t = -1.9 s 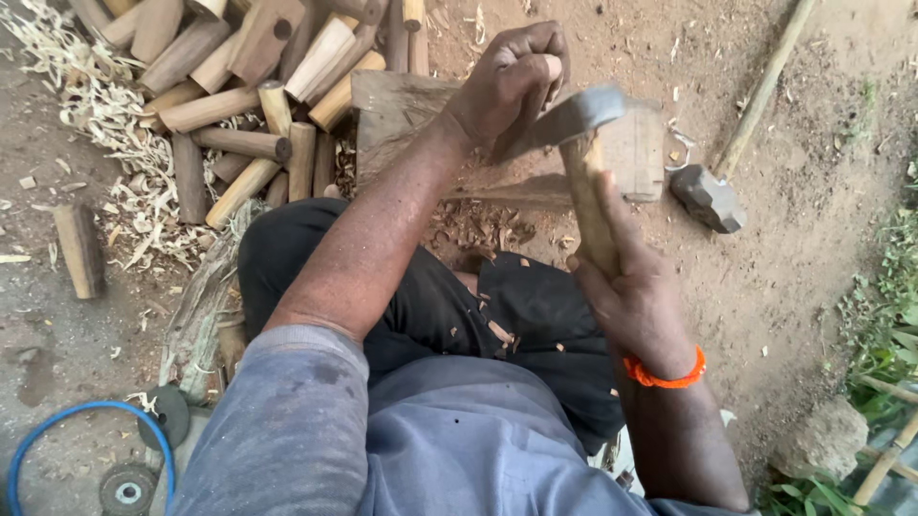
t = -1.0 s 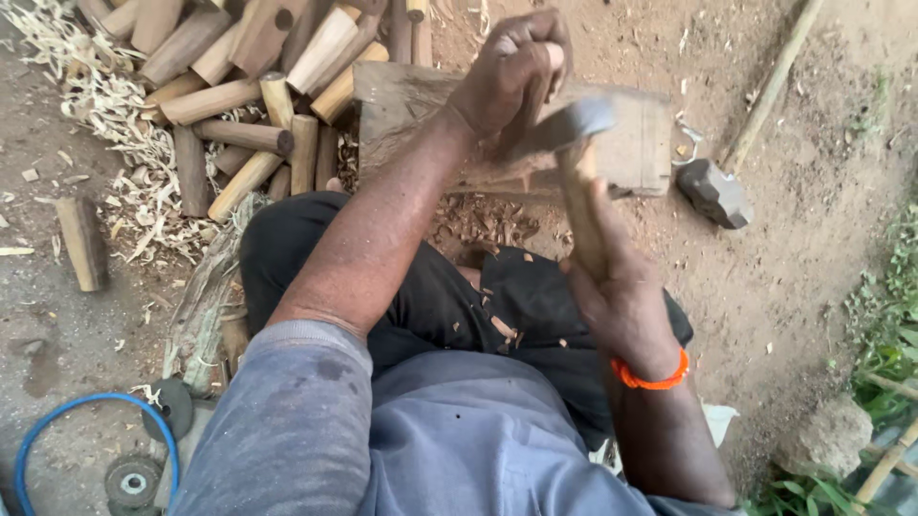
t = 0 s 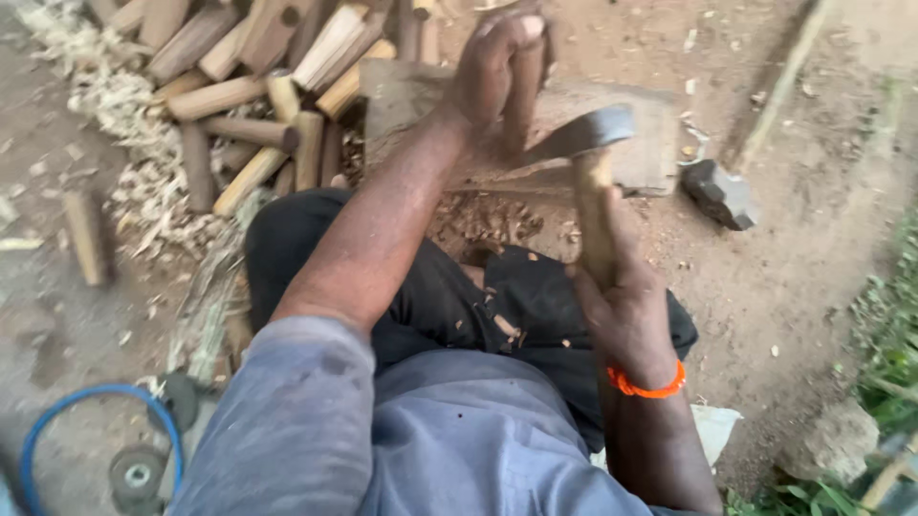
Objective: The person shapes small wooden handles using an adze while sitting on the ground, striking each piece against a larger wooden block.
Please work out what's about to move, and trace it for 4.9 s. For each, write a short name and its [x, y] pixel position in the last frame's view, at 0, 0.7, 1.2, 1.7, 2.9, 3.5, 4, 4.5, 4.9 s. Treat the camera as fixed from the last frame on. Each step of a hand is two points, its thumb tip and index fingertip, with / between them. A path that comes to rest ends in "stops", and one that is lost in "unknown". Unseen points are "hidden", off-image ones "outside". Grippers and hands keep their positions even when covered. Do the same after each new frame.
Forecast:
adze with wooden shaft: [594, 208] [615, 190] [608, 204] [629, 195] [703, 192] [729, 204] [702, 204] [647, 202] [667, 209]
short brown wooden handle: [522, 95] [539, 112] [533, 110] [540, 89] [530, 112] stops
left hand: [535, 32]/[551, 53] [562, 60]/[569, 75] [559, 50]/[569, 60] [555, 31]/[564, 47] [565, 62]/[567, 71] [557, 55]/[562, 61] [553, 50]/[556, 55] [550, 42]/[558, 46] [547, 41]/[557, 43]
right hand: [577, 269]/[610, 188] [602, 257]/[653, 169] [592, 270]/[636, 184] [599, 264]/[647, 178] [641, 272]/[746, 184] [649, 282]/[752, 203] [623, 264]/[700, 176] [605, 261]/[658, 190] [610, 270]/[666, 189]

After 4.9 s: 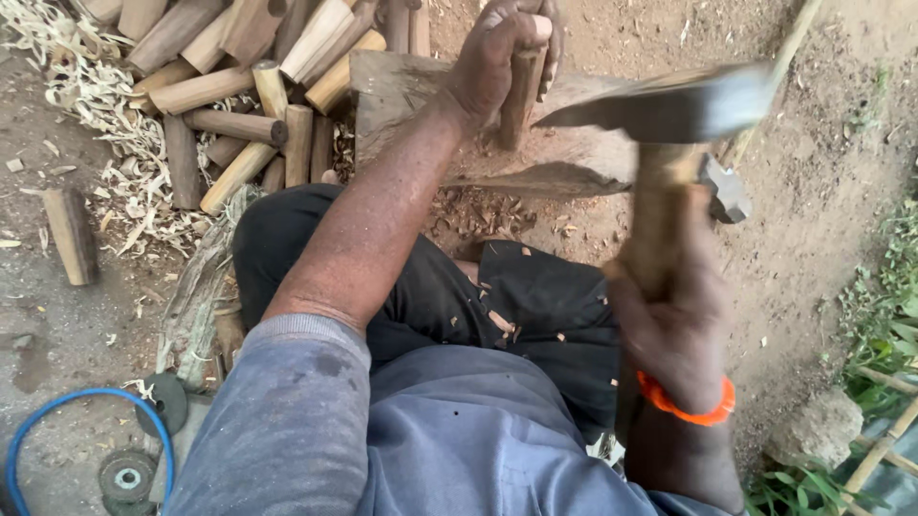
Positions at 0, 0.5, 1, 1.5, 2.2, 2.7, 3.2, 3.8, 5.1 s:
adze with wooden shaft: [663, 204] [601, 196] [578, 193] [603, 192] [646, 208] [623, 177] [649, 185] [630, 167] [616, 147]
short brown wooden handle: [521, 97] [516, 91] [520, 101] [523, 85] [526, 101] [546, 196] [484, 243] [495, 126] [523, 71]
left hand: [541, 31]/[551, 33] [532, 21]/[546, 37] [565, 37]/[553, 47] [549, 13]/[548, 4] [524, 88]/[501, 48] [525, 212]/[515, 168] [486, 213]/[523, 191] [492, 52]/[516, 73] [547, 15]/[549, 36]
right hand: [606, 264]/[663, 183] [589, 262]/[631, 182] [578, 258]/[618, 176] [583, 246]/[631, 165] [618, 251]/[676, 180] [593, 216]/[651, 138] [616, 227]/[680, 156] [603, 223]/[663, 142] [612, 234]/[677, 132]

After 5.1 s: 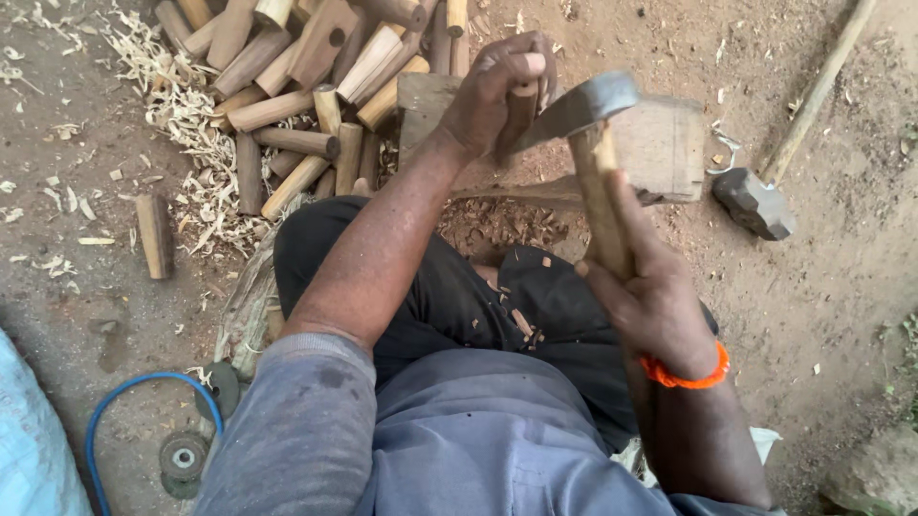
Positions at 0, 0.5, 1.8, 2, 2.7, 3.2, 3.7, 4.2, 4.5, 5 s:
adze with wooden shaft: [600, 189] [593, 194] [590, 202] [677, 190] [572, 210] [572, 207] [576, 210] [588, 198] [574, 198] [631, 195]
left hand: [536, 68]/[542, 85] [536, 67]/[543, 86] [529, 72]/[542, 80] [521, 72]/[532, 79] [527, 72]/[535, 90] [518, 63]/[528, 78] [521, 63]/[534, 86] [511, 52]/[530, 71] [520, 53]/[528, 68] [515, 60]/[536, 73]
right hand: [602, 271]/[653, 177] [589, 273]/[632, 182] [580, 279]/[620, 186] [618, 282]/[699, 187] [575, 283]/[614, 189] [561, 269]/[590, 180] [576, 277]/[594, 194] [574, 273]/[609, 188] [572, 271]/[604, 184] [604, 278]/[651, 192]

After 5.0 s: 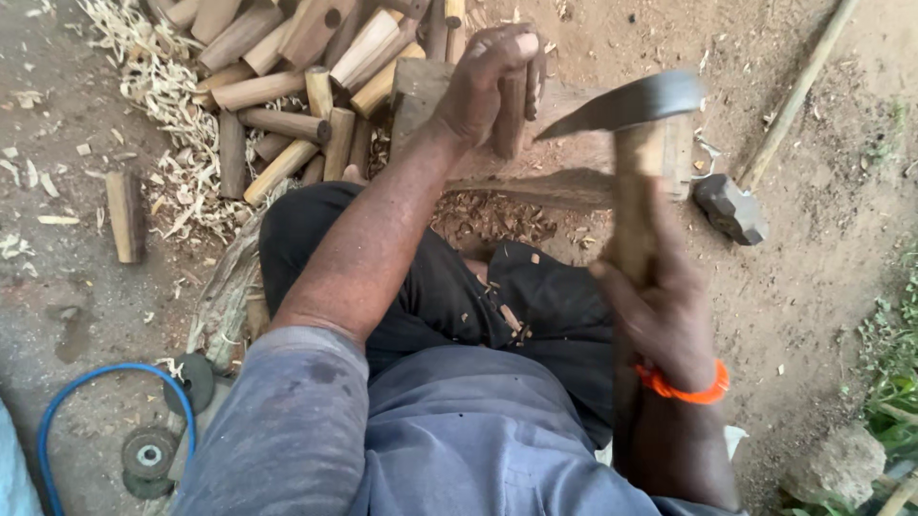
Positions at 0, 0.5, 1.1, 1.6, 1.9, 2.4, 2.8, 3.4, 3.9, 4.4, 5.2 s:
adze with wooden shaft: [635, 193] [649, 198] [656, 206] [629, 223] [664, 264] [664, 264] [664, 264] [664, 264] [664, 264] [664, 264] [650, 234]
large wooden chopping block: [541, 138] [541, 138] [541, 138] [541, 138] [557, 171] [554, 173] [547, 176] [551, 180] [556, 184] [585, 225] [528, 180]
left hand: [526, 51]/[543, 66] [532, 45]/[544, 66] [518, 38]/[530, 67] outside/[489, 31] [476, 58]/[433, 52] [484, 36]/[443, 46] [456, 46]/[431, 31] [434, 50]/[415, 54] [453, 56]/[435, 53] [502, 99]/[486, 87] outside
right hand: [603, 275]/[659, 191] [609, 277]/[675, 195] [600, 272]/[663, 191] [629, 237]/[655, 185] [701, 173]/[718, 153] [670, 201]/[684, 170] [676, 180]/[677, 153] [690, 190]/[685, 168] [683, 208]/[666, 188] [664, 191]/[652, 180] [624, 270]/[649, 234]

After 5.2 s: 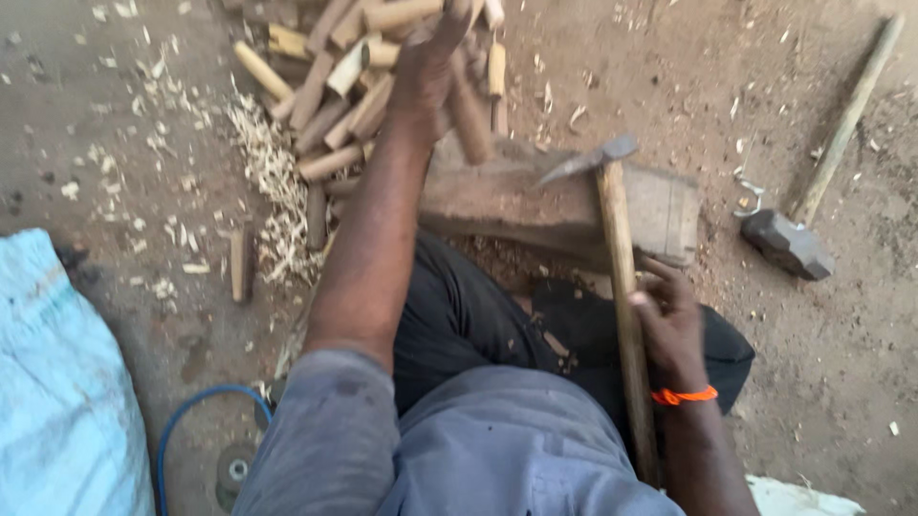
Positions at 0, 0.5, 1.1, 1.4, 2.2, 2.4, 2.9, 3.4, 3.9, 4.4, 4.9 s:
adze with wooden shaft: [618, 236] [557, 241] [633, 301] [536, 225] [506, 213] [594, 199] [618, 286] [644, 241] [635, 214] [507, 236] [540, 223]
short reddish wooden handle: [466, 112] [491, 177] [516, 186] [515, 184] [515, 185] [518, 188] [515, 189] [518, 190] stops
left hand: [458, 28]/[467, 39] [489, 105]/[492, 118] [534, 124]/[522, 128] [531, 123]/[520, 124] [532, 125]/[515, 125] [533, 129]/[517, 128] [539, 120]/[524, 120] [538, 128]/[525, 120] [539, 130]/[526, 127] [534, 115]/[520, 119] [553, 130]/[532, 125]
right hand: [637, 294]/[655, 260] [592, 346]/[609, 283] [699, 326]/[713, 317] [591, 320]/[616, 247] [582, 318]/[599, 242] [608, 335]/[633, 265] [673, 304]/[715, 267] [640, 335]/[705, 253] [657, 334]/[738, 260] [569, 329]/[582, 258] [589, 328]/[611, 265]

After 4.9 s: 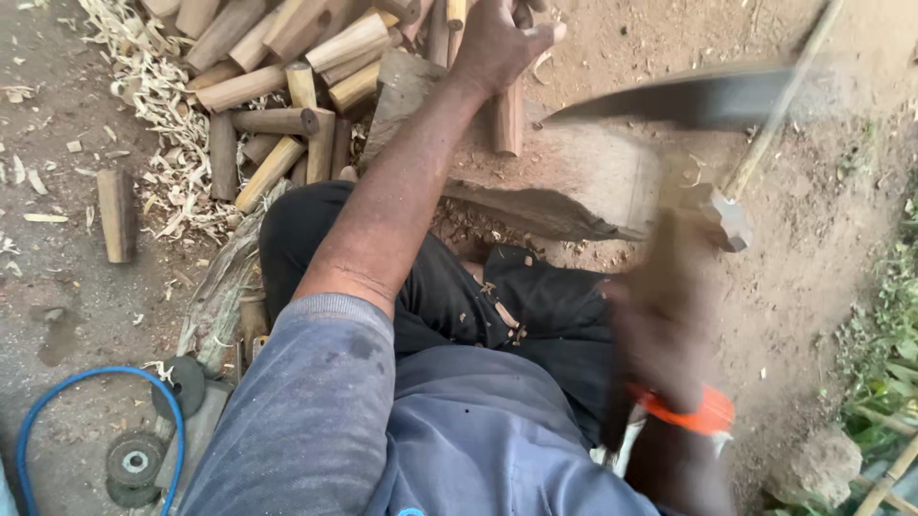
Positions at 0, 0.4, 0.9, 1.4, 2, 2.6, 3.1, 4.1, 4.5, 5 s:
adze with wooden shaft: [681, 208] [877, 252] [614, 217] [612, 218] [598, 192] [595, 195] [588, 200] [845, 245] [626, 193] [573, 211]
short reddish wooden handle: [508, 103] [511, 97] [530, 121] [519, 107] [517, 109] [517, 113] [516, 117] [509, 113] [516, 106] [511, 104]
left hand: [559, 32]/[533, 19] [557, 27]/[537, 12] [612, 74]/[590, 56] [546, 12]/[537, 20] [547, 42]/[543, 29] [547, 47]/[538, 28] [546, 50]/[536, 28] [558, 33]/[535, 26] [551, 34]/[536, 26] [542, 29]/[521, 9]
right hand: [606, 291]/[648, 228] [697, 319]/[796, 264] [589, 284]/[641, 221] [586, 282]/[636, 216] [577, 275]/[622, 203] [596, 292]/[633, 238] [580, 269]/[632, 185] [687, 314]/[789, 247] [601, 294]/[648, 231] [571, 285]/[604, 219]

